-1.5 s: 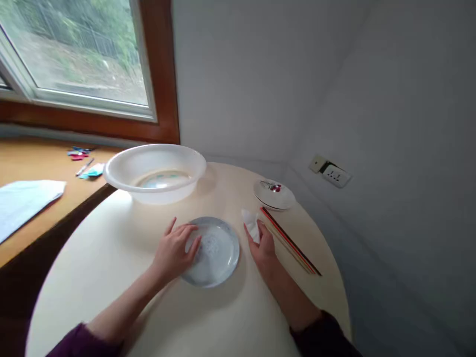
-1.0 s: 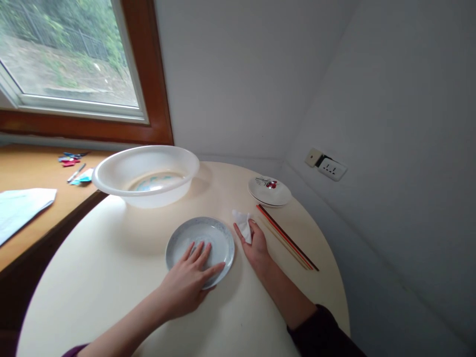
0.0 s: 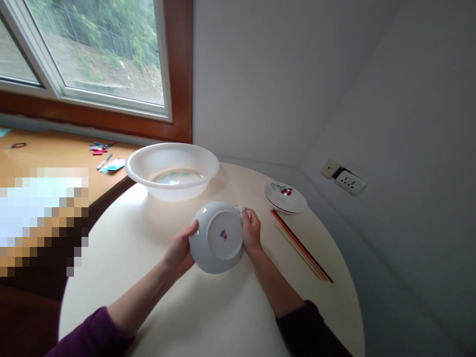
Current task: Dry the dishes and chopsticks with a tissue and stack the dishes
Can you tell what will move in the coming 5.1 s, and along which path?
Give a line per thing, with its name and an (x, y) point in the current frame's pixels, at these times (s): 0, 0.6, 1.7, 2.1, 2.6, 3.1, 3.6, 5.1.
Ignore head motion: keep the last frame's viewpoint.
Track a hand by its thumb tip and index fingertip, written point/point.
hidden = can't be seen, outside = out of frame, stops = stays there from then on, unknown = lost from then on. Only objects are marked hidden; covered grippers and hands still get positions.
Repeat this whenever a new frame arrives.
white tissue: (242, 211) hidden (205, 219) (225, 215) hidden hidden hidden (242, 218)
left hand: (201, 220)/(211, 220) (189, 219)/(200, 214) (201, 225)/(206, 221) (200, 225)/(207, 222) (199, 225)/(207, 226) (189, 222)/(201, 221) (198, 218)/(204, 222) (188, 216)/(198, 215)
right hand: (246, 211)/(240, 210) (186, 222)/(186, 218) (195, 248)/(197, 224) (213, 238)/(215, 220) (215, 271)/(212, 245) (185, 251)/(183, 230) (197, 220)/(192, 220) (240, 219)/(236, 215)

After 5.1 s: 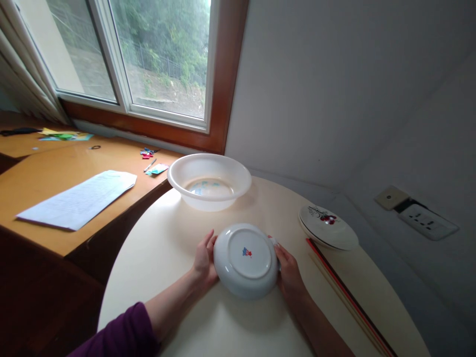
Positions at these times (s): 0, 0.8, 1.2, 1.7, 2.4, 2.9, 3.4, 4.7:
blue-grey patterned plate: (246, 261) (246, 268) (239, 257) (238, 254) (242, 257) (240, 255) (268, 235) (265, 229)
white tissue: (273, 243) (273, 244) (272, 249) hidden hidden (256, 248) hidden (288, 266)
left hand: (217, 230)/(227, 230) (225, 235)/(241, 239) (216, 230)/(233, 230) (216, 229)/(235, 232) (220, 233)/(243, 244) (219, 230)/(239, 232) (226, 231)/(232, 236) (248, 243)/(246, 240)
right hand: (272, 244)/(266, 237) (273, 245)/(267, 240) (272, 254)/(269, 239) (257, 277)/(255, 255) (220, 285)/(208, 267) (264, 269)/(248, 249) (282, 248)/(278, 245) (292, 253)/(294, 268)

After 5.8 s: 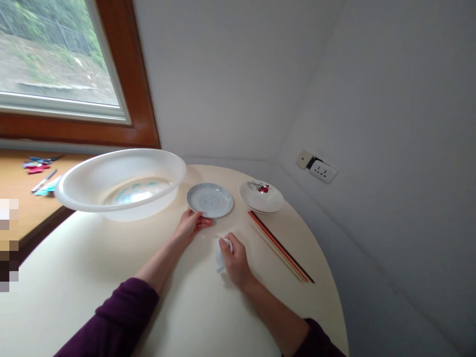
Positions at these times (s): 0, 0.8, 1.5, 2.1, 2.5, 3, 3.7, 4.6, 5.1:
left hand: (203, 214)/(203, 208) (203, 211)/(198, 204) (199, 214)/(186, 205) (195, 230)/(196, 226) (196, 237)/(193, 240) (194, 238)/(192, 246) (193, 252)/(190, 255) (183, 262)/(182, 269) (184, 265)/(184, 269)
right hand: (220, 238)/(226, 251) (217, 240)/(223, 251) (218, 234)/(211, 235) (219, 245)/(215, 248) (221, 242)/(216, 241) (222, 241)/(216, 243) (217, 244)/(213, 245) (253, 199)/(251, 200) (247, 209)/(250, 206)

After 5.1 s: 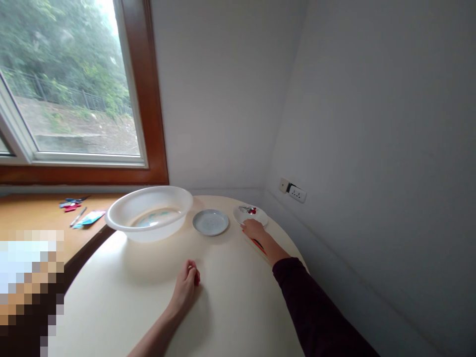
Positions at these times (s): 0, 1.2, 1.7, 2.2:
white tissue: hidden (203, 275) (188, 279) (205, 249)
white dish with red flowers: (251, 216) (194, 249) (183, 260) (187, 264)
left hand: (197, 268)/(196, 272) (176, 252)/(195, 247) (169, 253)/(187, 245) (172, 251)/(189, 243)
right hand: (242, 228)/(244, 225) (202, 266)/(200, 270) (193, 274)/(181, 272) (208, 239)/(207, 244)

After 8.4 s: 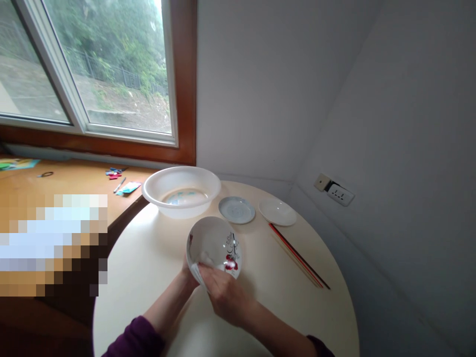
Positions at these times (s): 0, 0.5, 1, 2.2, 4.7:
white tissue: (198, 273) (186, 262) (230, 220) (253, 246) (211, 226)
white dish with red flowers: (213, 251) hidden hidden (223, 255) (208, 264)
right hand: (209, 286)/(191, 265) (185, 288)/(186, 248) (228, 246)/(219, 223) (242, 249)/(244, 245) (217, 222)/(197, 239)

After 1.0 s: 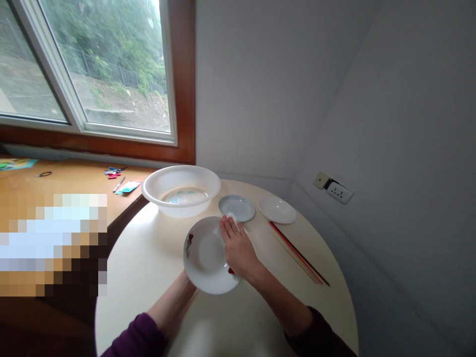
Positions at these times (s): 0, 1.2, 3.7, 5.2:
white tissue: (231, 218) (254, 244) (212, 225) (222, 242)
white dish with red flowers: hidden (223, 253) (209, 262) hidden
right hand: (229, 244)/(220, 221) (243, 247)/(244, 243) (218, 221)/(198, 237) (223, 235)/(215, 220)

